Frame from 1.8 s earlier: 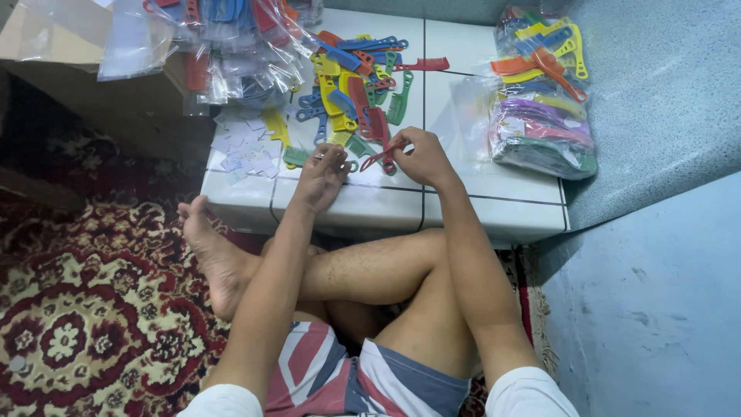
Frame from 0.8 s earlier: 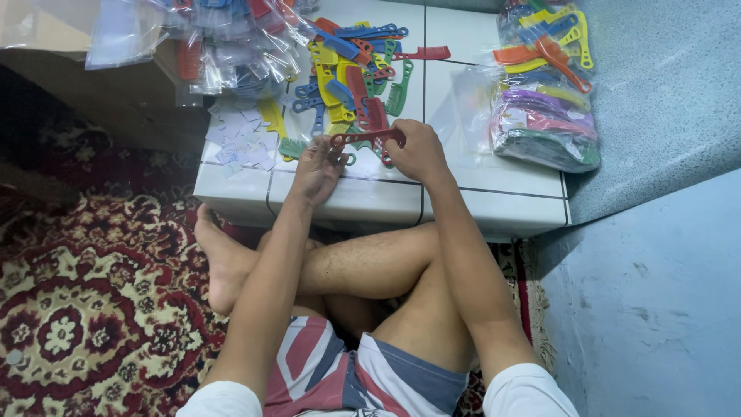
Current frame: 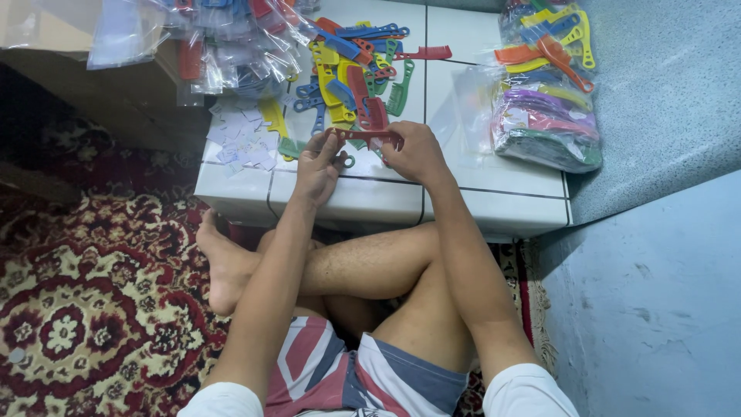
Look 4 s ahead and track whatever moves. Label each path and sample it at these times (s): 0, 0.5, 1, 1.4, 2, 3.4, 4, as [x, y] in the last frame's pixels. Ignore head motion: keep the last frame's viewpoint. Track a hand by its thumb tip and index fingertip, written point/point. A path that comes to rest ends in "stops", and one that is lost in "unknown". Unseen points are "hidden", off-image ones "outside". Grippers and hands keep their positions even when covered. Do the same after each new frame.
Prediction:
orange comb: [366, 136] [366, 139] [358, 137] [357, 139] [350, 140] [341, 134] [347, 115]
clear plastic sleeve: [321, 139] [321, 138] [317, 136] [317, 137] [321, 138] [330, 134] [343, 110]
left hand: [334, 135]/[332, 133] [341, 137]/[337, 137] [336, 134]/[332, 139] [338, 135]/[335, 140] [350, 141]/[349, 146] [342, 135]/[335, 136] [368, 160]/[339, 126]
right hand: [388, 145]/[383, 138] [392, 144]/[378, 141] [384, 141]/[371, 138] [383, 143]/[369, 140] [372, 143]/[363, 134] [368, 142]/[368, 128] [362, 147]/[368, 130]

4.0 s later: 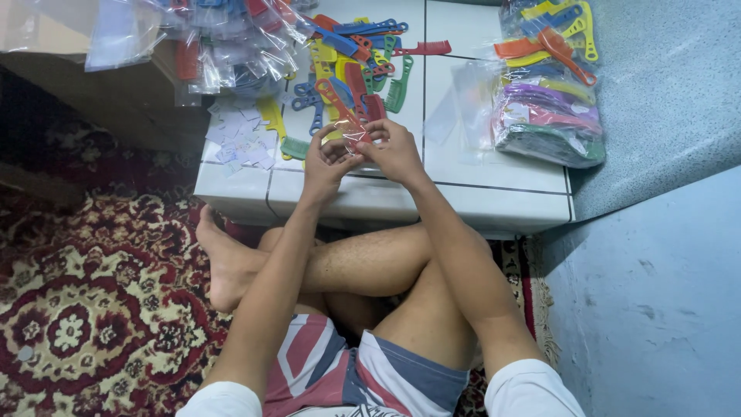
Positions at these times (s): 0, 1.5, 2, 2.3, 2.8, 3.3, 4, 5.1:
orange comb: [344, 114] [372, 109] [366, 104] [395, 80] [542, 59] stops
clear plastic sleeve: [340, 109] [373, 106] [366, 104] [395, 77] [540, 60] stops
clear plastic sleeve: hidden hidden hidden hidden hidden [456, 100] [471, 95] [352, 135]
left hand: [365, 159]/[336, 125] [351, 146]/[343, 128] [344, 141]/[334, 131] [349, 143]/[344, 132] [353, 148]/[351, 137] [353, 148]/[353, 139] [353, 150]/[354, 142] [357, 151]/[347, 133]
right hand: [358, 146]/[364, 129] [356, 136]/[361, 130] [349, 143]/[360, 126] [388, 118]/[400, 97] [457, 121]/[472, 100] [463, 124]/[475, 104] [472, 116]/[473, 114] [362, 124]/[365, 118]

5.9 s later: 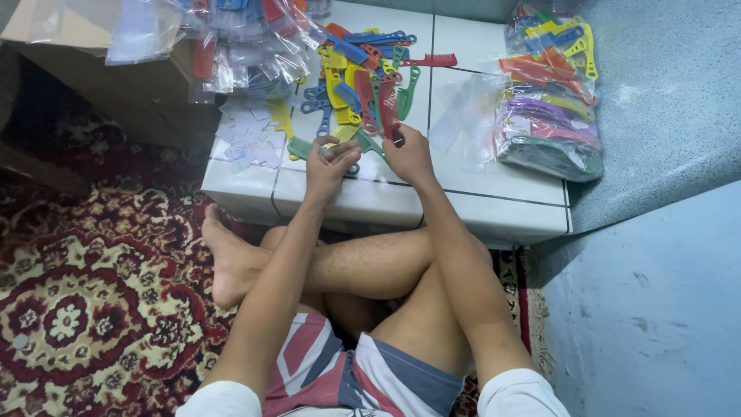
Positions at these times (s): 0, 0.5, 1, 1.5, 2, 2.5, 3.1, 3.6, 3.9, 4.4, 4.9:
dark red comb: [389, 114] [382, 120] [374, 128] [390, 124] [388, 133] [385, 151] [368, 151] [363, 156] [358, 145] [375, 136] [389, 130]
clear plastic sleeve: [343, 145] [341, 145] [338, 138] [334, 133] [337, 136] [334, 135] [341, 135] [343, 138] [348, 127] [378, 118] [397, 117]
left hand: [360, 153]/[338, 139] [359, 151]/[341, 140] [356, 148]/[342, 136] [352, 144]/[338, 134] [345, 141]/[331, 135] [337, 137]/[331, 130] [364, 153]/[350, 135] [363, 152]/[354, 138] [367, 158]/[343, 129] [376, 169]/[357, 130] [372, 161]/[363, 140]
right hand: [386, 141]/[383, 131] [367, 150]/[365, 140] [381, 121]/[376, 126] [384, 123]/[393, 106] [393, 139]/[393, 109] [401, 157]/[390, 143] [376, 161]/[375, 139] [368, 165]/[368, 140] [364, 157]/[365, 140] [372, 140]/[380, 124] [388, 121]/[401, 108]

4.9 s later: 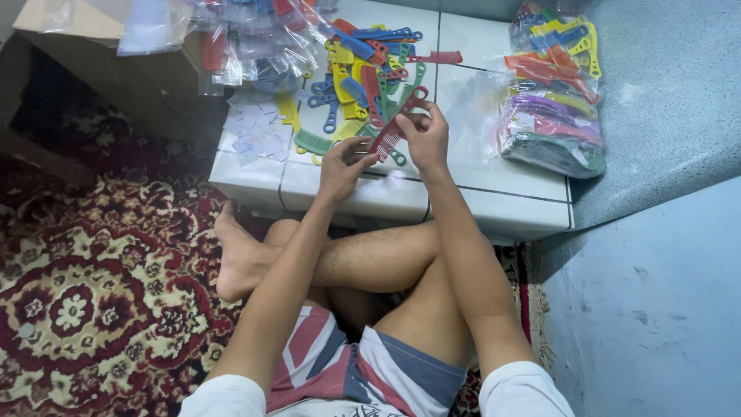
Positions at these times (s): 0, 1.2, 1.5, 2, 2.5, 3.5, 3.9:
dark red comb: [396, 125] [388, 120] [386, 118] [382, 122] [378, 118] [568, 103] [568, 103]
clear plastic sleeve: [403, 114] [392, 114] [389, 113] [386, 118] [377, 119] [563, 102] [563, 102]
left hand: [378, 156]/[369, 135] [371, 148]/[368, 139] [364, 147]/[362, 137] [362, 143]/[354, 127] [362, 146]/[351, 129] [367, 146]/[364, 133] [369, 147]/[368, 138]
right hand: [395, 116]/[407, 104] [376, 129]/[383, 126] [366, 133]/[375, 133] [375, 128]/[384, 121] [366, 138]/[378, 120] [468, 122]/[483, 109] [474, 135]/[477, 119]

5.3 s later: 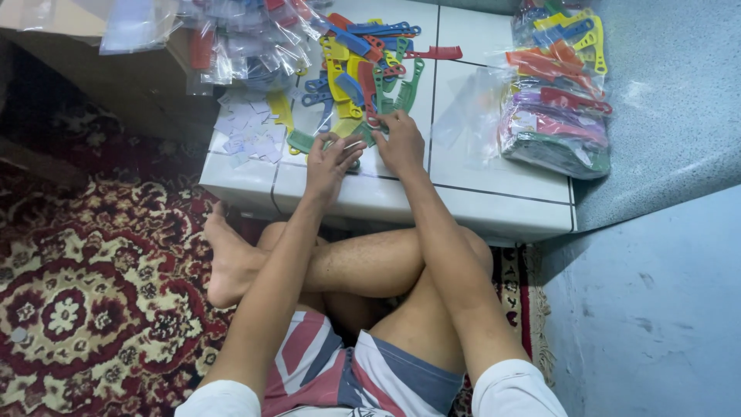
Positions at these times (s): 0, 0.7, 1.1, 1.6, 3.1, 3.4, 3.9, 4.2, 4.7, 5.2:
red comb: [369, 93] [380, 110] [380, 116] [383, 120] [380, 119] [391, 117] [381, 163] stops
right hand: [374, 132]/[376, 120] [380, 143]/[383, 143] [386, 143]/[385, 127] [391, 137]/[384, 119] [400, 107]/[410, 92] [400, 109]/[416, 102] [365, 148]/[363, 140] [366, 152]/[363, 143] [365, 155]/[363, 145] [361, 151]/[364, 129]

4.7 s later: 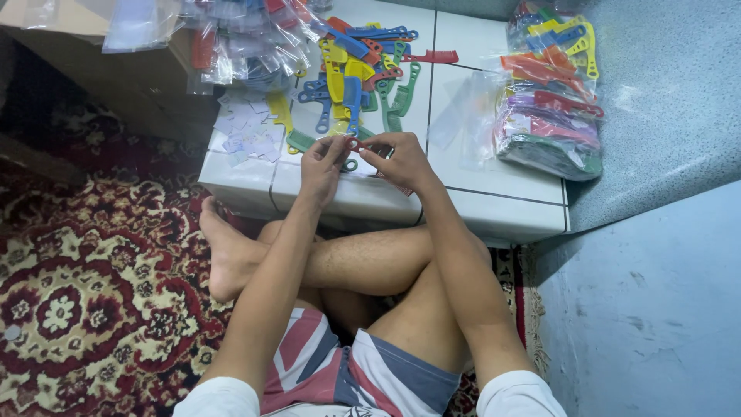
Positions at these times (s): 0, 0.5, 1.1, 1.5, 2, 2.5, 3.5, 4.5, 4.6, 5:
red comb: [381, 164] [377, 163] [375, 157] [384, 133] [366, 119] [376, 120] [378, 120] stops
clear plastic sleeve: [342, 129] [345, 128] [351, 122] [381, 107] [360, 95] [377, 99] [386, 100] [383, 118] stops
left hand: [342, 136]/[340, 138] [350, 138]/[349, 138] [364, 150]/[362, 144] [378, 168]/[370, 151] [368, 155]/[359, 143] [374, 165]/[364, 141] [363, 157]/[355, 137] [357, 149]/[348, 132] stops
right hand: [362, 154]/[360, 145] [358, 151]/[361, 130] [362, 135]/[364, 130] [389, 113]/[395, 106] [364, 136]/[369, 131] [364, 131]/[376, 123] [372, 126]/[381, 121] [362, 131]/[371, 128] [362, 129]/[371, 128] [357, 142]/[365, 134]

